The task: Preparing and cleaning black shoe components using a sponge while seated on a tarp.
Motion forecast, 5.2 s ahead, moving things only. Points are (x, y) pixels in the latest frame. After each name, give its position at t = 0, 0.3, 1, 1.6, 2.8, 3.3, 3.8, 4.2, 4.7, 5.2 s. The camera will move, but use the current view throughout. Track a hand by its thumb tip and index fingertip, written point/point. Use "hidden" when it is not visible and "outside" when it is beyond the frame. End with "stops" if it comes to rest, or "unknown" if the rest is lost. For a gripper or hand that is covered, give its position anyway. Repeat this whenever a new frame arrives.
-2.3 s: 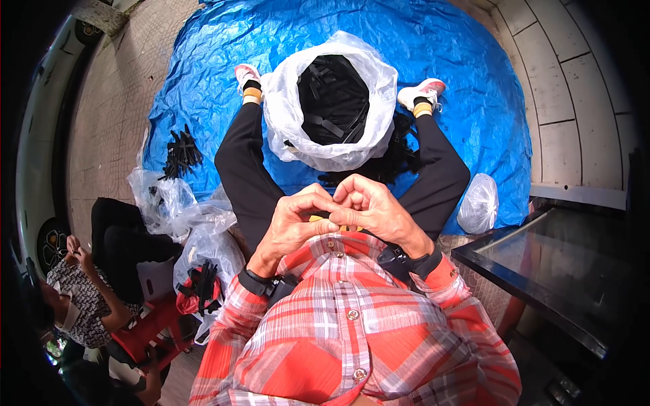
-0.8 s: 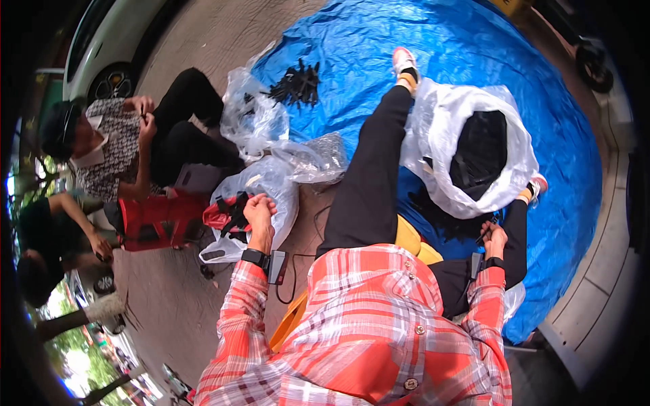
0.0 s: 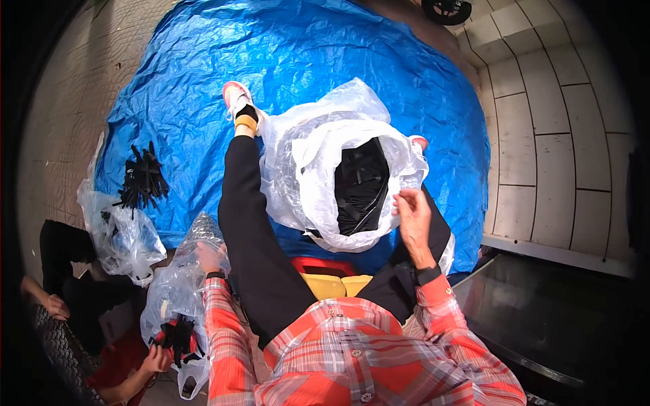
black strap: hidden hidden (380, 215) (387, 284) (374, 298) (375, 305) (365, 315) (367, 303) (375, 292) (381, 295)
small metal buckle: hidden hidden hidden (362, 293) (363, 296) (367, 303) (373, 315) (372, 301) hidden hidden
left hand: (223, 244)/(201, 244) (209, 252)/(201, 245) (196, 295)/(189, 282) (359, 292)/(361, 282) (364, 297)/(365, 286) (367, 306)/(369, 293) (370, 321)/(367, 306) (371, 307)/(365, 298) (374, 300)/(368, 293) (373, 302)/(370, 297)
right hand: (400, 197)/(401, 192) (355, 162)/(360, 153) (388, 232)/(385, 203) (392, 296)/(387, 281) (385, 309)/(376, 296) (387, 312)/(376, 302) (385, 320)/(378, 318) (380, 306)/(385, 296) (389, 288)/(378, 291) (390, 291)/(380, 297)

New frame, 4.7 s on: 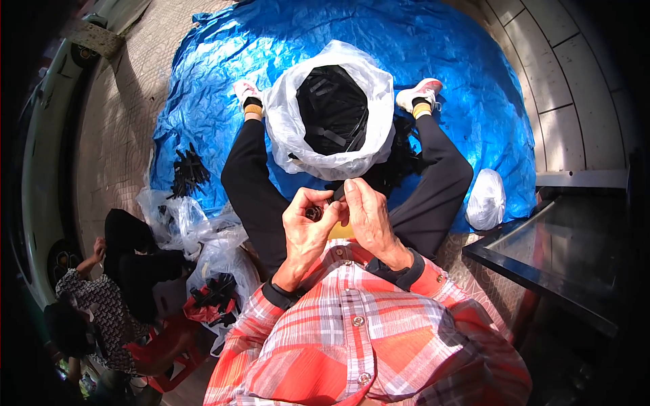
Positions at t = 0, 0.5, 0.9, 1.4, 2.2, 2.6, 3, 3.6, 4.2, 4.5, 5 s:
black strap: (337, 195) (340, 194) (343, 203) (342, 206) (334, 210) (342, 211) (324, 209) (329, 212) (328, 214) (331, 212) (342, 209)
left hand: (339, 205)/(330, 197) (333, 203)/(329, 199) (332, 205)/(336, 203) (334, 210)/(336, 206) (336, 217)/(338, 198) (328, 206)/(325, 188) (337, 223)/(336, 209) (342, 218)/(340, 205) (347, 227)/(345, 210) (348, 225)/(343, 204) (345, 209)/(346, 205)
right hand: (345, 184)/(345, 196) (344, 186)/(343, 200) (345, 190)/(344, 201) (350, 191)/(345, 202) (347, 208)/(357, 200) (350, 206)/(354, 220) (343, 214)/(338, 220) (349, 204)/(349, 203) (346, 211)/(347, 210) (343, 207)/(346, 220) (352, 213)/(359, 215)

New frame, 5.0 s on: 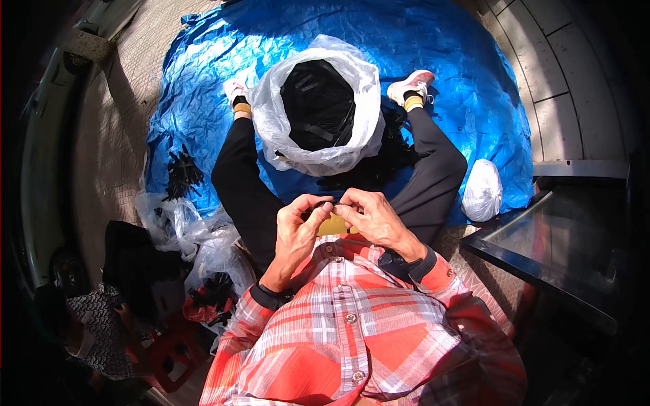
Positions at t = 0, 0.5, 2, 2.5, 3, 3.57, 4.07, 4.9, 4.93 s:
short black strap piece: hidden hidden hidden (402, 100) (451, 94) stops
black strap: hidden hidden hidden hidden hidden (328, 121) (339, 184) (318, 210) (318, 210)
small metal buckle: hidden hidden hidden (300, 202) (287, 208) (289, 183) (306, 190) (310, 209) (309, 209)
left hand: (329, 206)/(331, 202) (302, 204)/(311, 201) (278, 200)/(295, 196) (301, 205)/(305, 191) (285, 209)/(289, 199) (288, 184)/(291, 173) (297, 193)/(301, 183) (307, 214)/(311, 199) (306, 214)/(311, 199)
right hand: (337, 210)/(345, 211) (405, 140)/(412, 129) (316, 125)/(317, 120) (403, 99)/(397, 98) (317, 126)/(311, 123) (331, 106)/(326, 104) (347, 192)/(335, 172) (333, 211)/(333, 205) (331, 212)/(331, 205)

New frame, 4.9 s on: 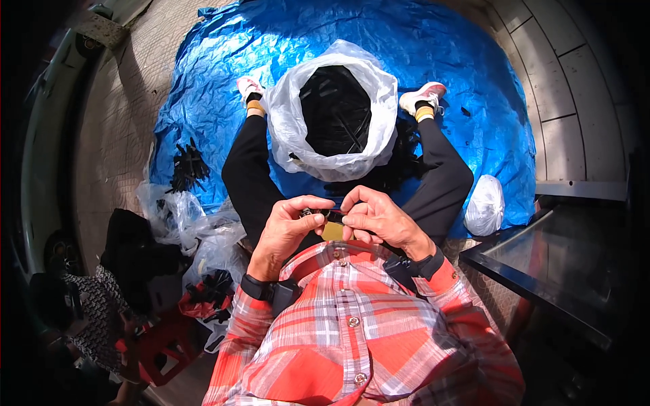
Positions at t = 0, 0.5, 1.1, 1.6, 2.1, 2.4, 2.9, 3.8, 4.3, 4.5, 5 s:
black strap: (333, 215) (325, 214) (323, 221) (324, 207) (342, 196) (342, 197) (345, 201) (333, 204) (335, 203) (332, 205) (329, 207)
small metal buckle: (325, 213) (334, 218) (336, 221) hidden hidden hidden hidden (336, 204) stops
left hand: (322, 218)/(327, 203) (331, 227)/(333, 212) (335, 227)/(331, 213) (336, 207)/(332, 197) (337, 207)/(332, 199) (329, 203)/(329, 203) (335, 204)/(336, 201) (334, 206)/(338, 193) (330, 201)/(333, 193) stops
right hand: (347, 218)/(346, 211) (341, 218)/(340, 211) (342, 220)/(343, 226) (322, 214)/(338, 203) (336, 193)/(343, 196) (343, 186)/(341, 201) (347, 189)/(345, 203) (351, 215)/(355, 201) (347, 210)/(356, 194) (348, 214)/(355, 205) (349, 218)/(351, 204)

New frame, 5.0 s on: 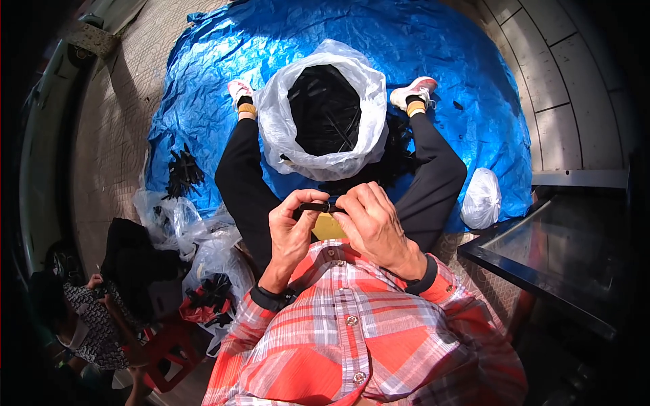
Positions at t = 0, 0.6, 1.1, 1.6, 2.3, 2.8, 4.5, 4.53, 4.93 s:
black strap: (321, 206) (327, 209) (317, 215) (317, 222) (309, 211) (315, 212) (360, 191) (375, 185) hidden
small metal buckle: (329, 206) (336, 211) (332, 212) (330, 223) hidden hidden hidden hidden hidden
left hand: (322, 204)/(323, 196) (330, 211)/(332, 201) (334, 223)/(330, 199) (328, 229)/(328, 209) (327, 222)/(324, 208) (332, 221)/(329, 208) (338, 213)/(340, 203) (333, 211)/(336, 200) (307, 213)/(316, 210)
right hand: (341, 216)/(342, 202) (342, 216)/(340, 217) (342, 211)/(332, 213) (336, 225)/(329, 224) (329, 209)/(325, 212) (335, 212)/(329, 204) (368, 205)/(367, 213) (381, 197)/(377, 204) (382, 133)/(383, 126)

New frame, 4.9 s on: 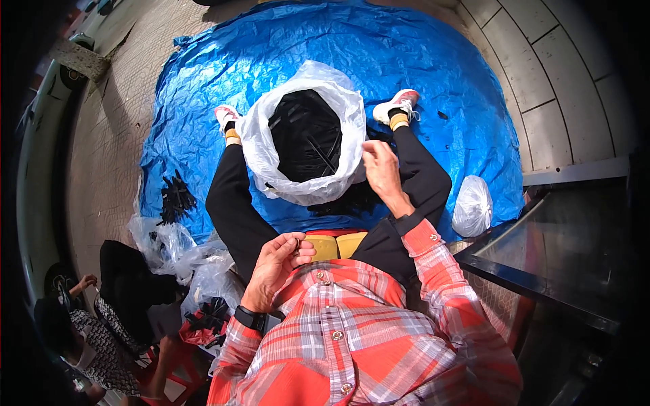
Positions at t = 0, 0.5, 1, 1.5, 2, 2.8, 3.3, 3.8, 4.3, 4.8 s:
black strap: hidden (321, 140) (340, 198) (329, 222) (316, 238) (302, 245) (306, 230) (315, 226) (321, 232) (320, 232)
small metal buckle: hidden hidden (294, 221) (303, 229) (299, 230) (315, 245) hidden hidden hidden hidden
left hand: (293, 238)/(302, 235) (283, 219)/(291, 217) (290, 219)/(298, 210) (295, 226)/(302, 218) (292, 229)/(299, 220) (312, 252)/(310, 238) (314, 233)/(308, 225) (311, 229)/(306, 225) (312, 234)/(314, 229) (313, 234)/(313, 231)
right hand: (363, 154)/(363, 147) (319, 147)/(322, 127) (344, 213)/(341, 190) (334, 234)/(330, 220) (325, 246)/(316, 238) (320, 246)/(320, 250) (304, 233)/(318, 224) (321, 215)/(319, 223) (325, 220)/(323, 230) (325, 222)/(323, 231)

